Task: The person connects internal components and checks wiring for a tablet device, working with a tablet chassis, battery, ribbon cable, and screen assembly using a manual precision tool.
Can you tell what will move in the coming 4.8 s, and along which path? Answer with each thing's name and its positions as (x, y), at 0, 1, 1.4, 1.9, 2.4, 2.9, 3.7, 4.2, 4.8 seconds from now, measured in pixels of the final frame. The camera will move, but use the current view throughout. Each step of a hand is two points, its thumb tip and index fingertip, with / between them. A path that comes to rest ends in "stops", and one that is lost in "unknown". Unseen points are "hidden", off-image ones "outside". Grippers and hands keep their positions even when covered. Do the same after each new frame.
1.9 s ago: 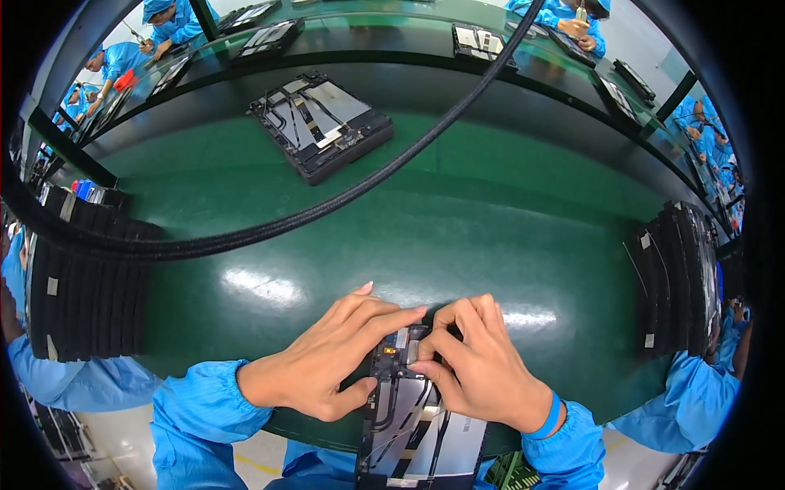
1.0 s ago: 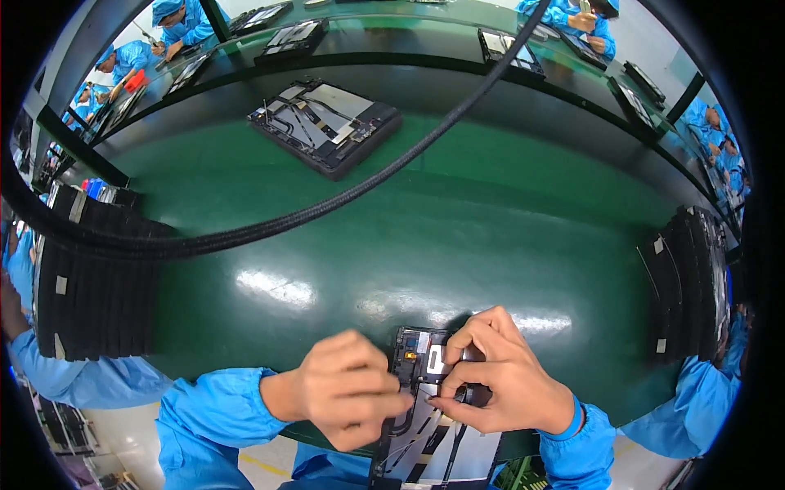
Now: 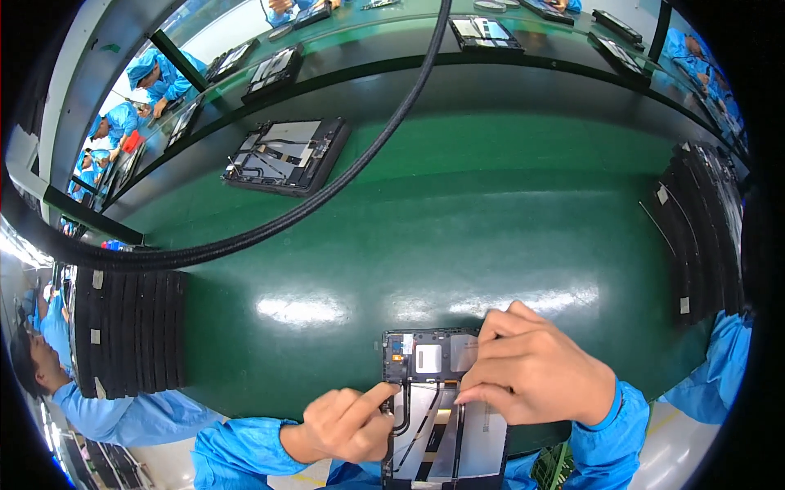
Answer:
open black tablet assembly: (444, 410) (448, 410) (450, 412) (459, 411) (486, 411) (497, 409) (505, 402) (505, 404) (514, 402)
left hand: (378, 409)/(379, 414) (470, 433)/(480, 407) (467, 429)/(479, 401) (479, 423)/(488, 400) (508, 420)/(506, 401) (511, 416)/(514, 397) (513, 407)/(513, 394) (519, 408)/(521, 394) (531, 401)/(526, 393)
right hand: (466, 398)/(478, 390) (520, 378)/(528, 363) (525, 381)/(532, 368) (526, 379)/(532, 365) (522, 354)/(523, 345) (517, 350)/(518, 345) (536, 347)/(515, 315) (557, 371)/(502, 312) (562, 360)/(511, 313)

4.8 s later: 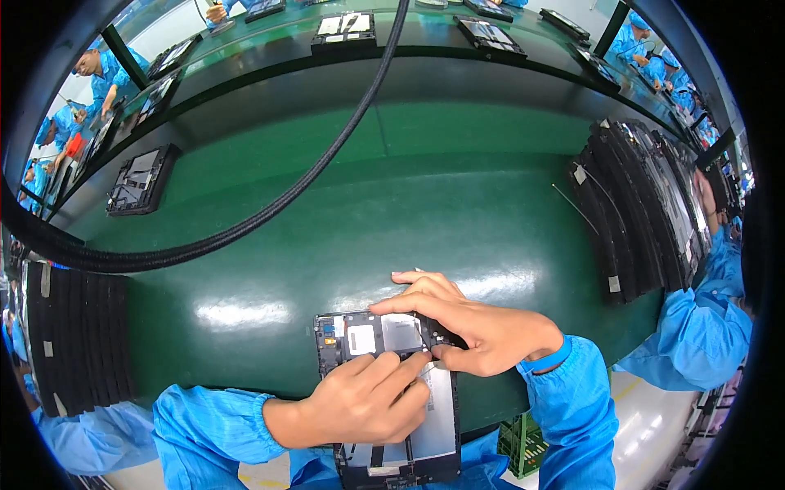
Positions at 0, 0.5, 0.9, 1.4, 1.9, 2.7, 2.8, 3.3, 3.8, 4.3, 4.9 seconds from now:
open black tablet assembly: (389, 398) (409, 389) (403, 381) (410, 372) (419, 363) (417, 360) (417, 362) (420, 360) (417, 358) (411, 365) (404, 366)
left hand: (412, 396)/(402, 389) (338, 398)/(355, 378) (355, 457)/(357, 448) (361, 459)/(364, 448) (365, 444)/(367, 428) (351, 433)/(351, 417) (350, 432)/(349, 414) (355, 444)/(349, 412) (354, 442)/(348, 413) (354, 430)/(346, 406) (352, 403)/(340, 378)
right hand: (446, 355)/(373, 309) (460, 336)/(436, 304) (402, 430)/(403, 415) (398, 389)/(396, 384) (400, 374)/(390, 365) (400, 374)/(381, 367) (399, 374)/(381, 367) (400, 367)/(381, 357) (397, 368)/(377, 356) (388, 347)/(369, 343) (374, 337)/(362, 331)

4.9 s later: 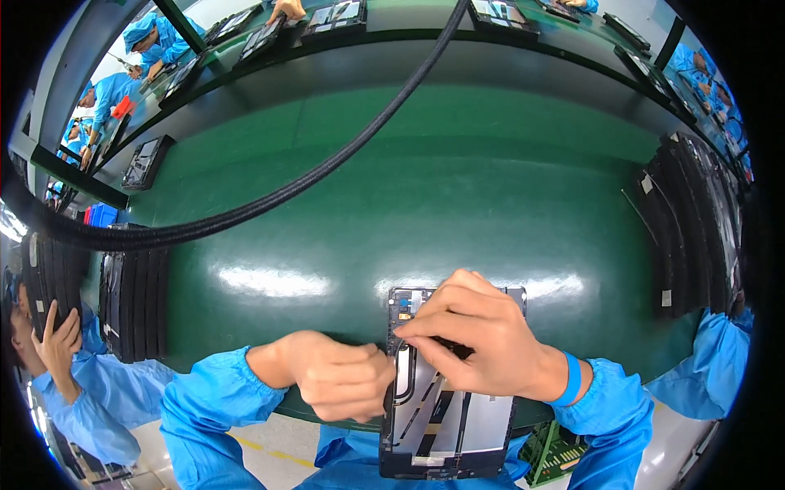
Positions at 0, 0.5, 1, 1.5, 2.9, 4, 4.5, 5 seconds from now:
open black tablet assembly: (450, 386) (444, 377) (453, 384) (479, 325) (326, 93) stops
open black tablet assembly: (704, 218) (704, 218) (704, 218) (704, 218) (594, 208) (449, 359) (453, 357) (458, 355)
left hand: (381, 406)/(372, 378) (383, 396)/(374, 363) (387, 384)/(374, 365) (417, 417)/(459, 416) (378, 265)/(397, 264) (364, 353)/(369, 349) (369, 359)/(365, 354) (373, 355)/(367, 348)
right hand: (416, 339)/(405, 332) (423, 332)/(419, 323) (430, 323)/(420, 301) (608, 256)/(621, 239) (629, 342)/(651, 289) (441, 299)/(444, 289) (450, 300)/(448, 290) (456, 314)/(461, 303)

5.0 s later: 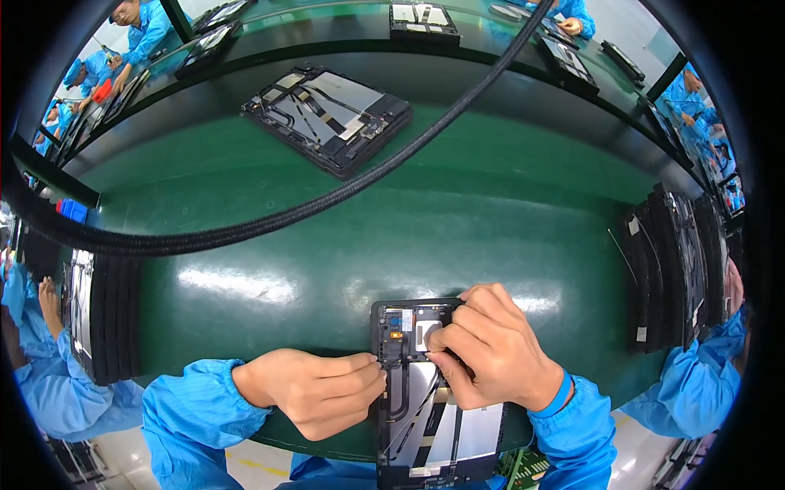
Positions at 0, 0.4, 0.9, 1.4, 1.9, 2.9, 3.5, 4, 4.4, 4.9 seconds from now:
open black tablet assembly: (440, 394) (439, 393) (442, 389) (442, 390) (453, 385) (462, 383) (470, 381) stops
left hand: (354, 395)/(348, 388) (355, 387)/(352, 379) (363, 390)/(361, 381) (364, 397)/(368, 392) (387, 385)/(401, 386) (459, 413)/(495, 395) (470, 426)/(504, 414) (487, 403)/(506, 381) (481, 396)/(497, 372) (476, 381)/(511, 356)
right hand: (439, 357)/(446, 348) (440, 375)/(446, 368) (438, 378)/(448, 372) (441, 376)/(449, 371) (483, 366)/(497, 360) (519, 345)/(523, 342) (527, 341)/(530, 338) (526, 343)/(538, 340) stops

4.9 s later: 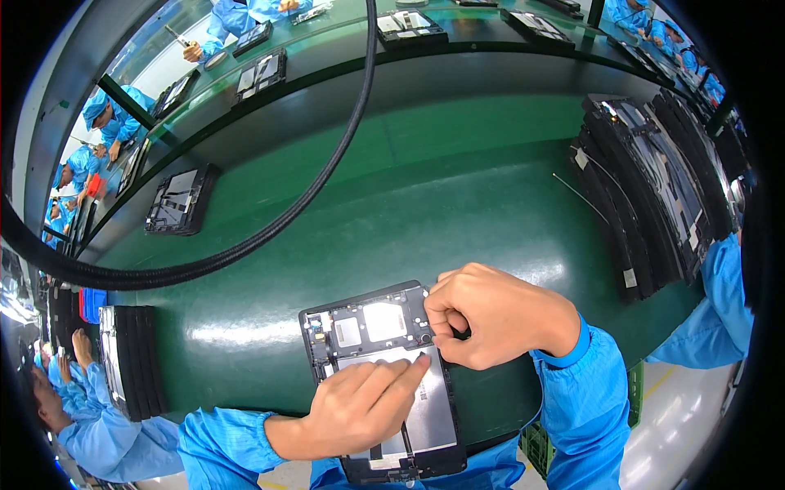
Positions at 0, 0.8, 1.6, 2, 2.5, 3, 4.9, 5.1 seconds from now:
open black tablet assembly: (383, 386) (385, 385) (386, 385) (386, 382) (390, 383) (405, 380) (434, 359) (436, 357)
left hand: (398, 386)/(422, 358) (401, 379)/(413, 352) (399, 380)/(413, 352) (407, 384)/(415, 360) (412, 384)/(417, 359) (349, 372)/(382, 338) (381, 424)/(383, 395) (379, 414)/(380, 393)
right hand: (454, 342)/(462, 338) (457, 338)/(460, 336) (400, 324)/(402, 310) (442, 336)/(412, 283) (440, 341)/(410, 287) (442, 308)/(421, 244) (425, 361)/(390, 349) (427, 362)/(392, 349)

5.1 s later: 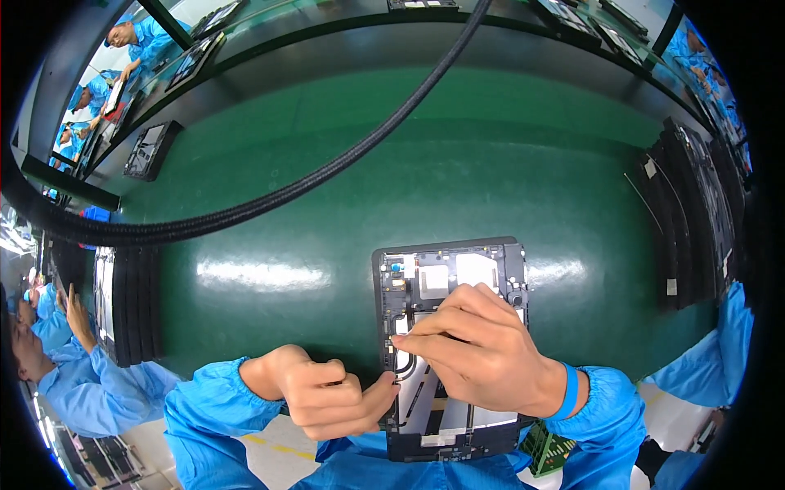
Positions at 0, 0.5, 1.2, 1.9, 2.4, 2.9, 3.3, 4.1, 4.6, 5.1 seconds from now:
open black tablet assembly: (451, 353) (457, 350) (463, 332) (441, 360) (498, 374) (511, 356) (370, 72) (224, 66) stops
open black tablet assembly: (704, 202) (704, 202) (704, 202) (704, 202) (704, 202) (704, 202) (698, 194) (536, 291) (435, 317) (433, 337)
left hand: (376, 403)/(381, 381) (379, 405)/(359, 378) (382, 363)/(360, 336) (374, 354)/(354, 332) (377, 334)/(367, 319) (421, 401)/(464, 400) (359, 146)/(381, 125) (375, 267)/(385, 241) (381, 244)/(387, 198) (359, 301)/(403, 235)
right hand: (440, 355)/(406, 337) (416, 329)/(400, 321) (413, 309)/(401, 300) (418, 300)/(398, 285) (434, 271)/(426, 221) (624, 210)/(644, 181) (694, 261)/(719, 243) (560, 368)/(567, 336) (443, 269)/(435, 236) (438, 253)/(442, 239)

